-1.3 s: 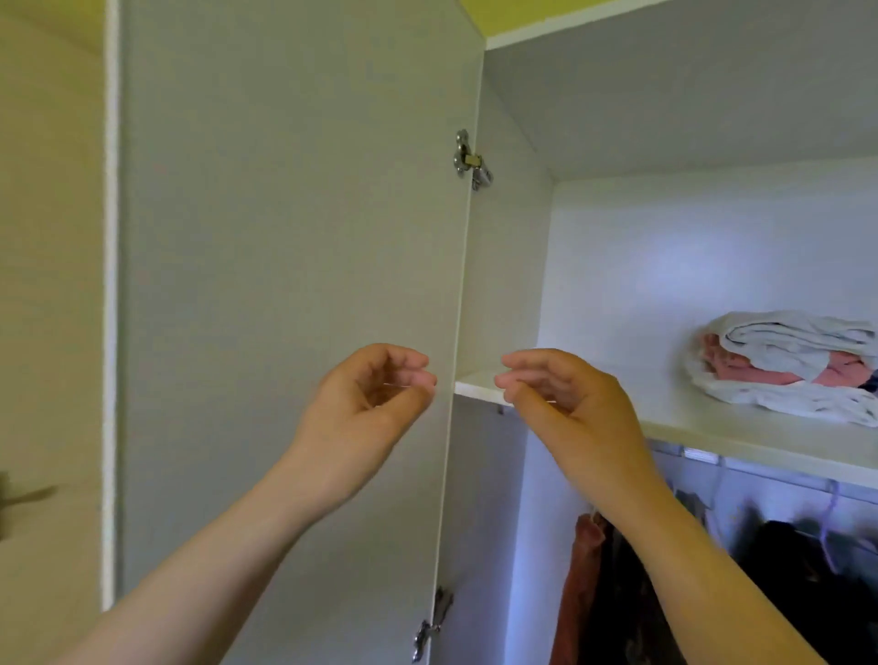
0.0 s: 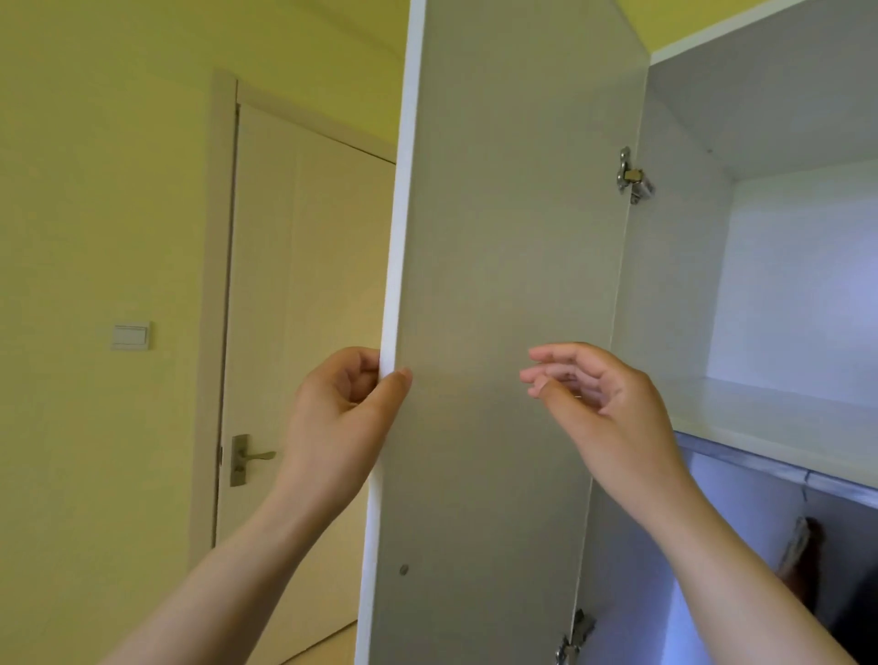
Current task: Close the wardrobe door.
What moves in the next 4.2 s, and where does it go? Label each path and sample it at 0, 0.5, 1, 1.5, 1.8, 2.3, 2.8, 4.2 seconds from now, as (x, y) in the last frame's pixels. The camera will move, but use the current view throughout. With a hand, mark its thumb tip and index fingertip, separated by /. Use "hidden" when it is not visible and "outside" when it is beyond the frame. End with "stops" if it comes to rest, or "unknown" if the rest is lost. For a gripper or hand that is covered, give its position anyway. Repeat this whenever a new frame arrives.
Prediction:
white wardrobe door: (501, 343) (652, 396) (831, 417) (765, 387) (747, 387) (848, 414) stops
left hand: (402, 369)/(406, 382) (731, 450)/(650, 432) outside outside outside unknown
right hand: (536, 379)/(530, 365) (810, 455)/(801, 425) outside outside outside unknown

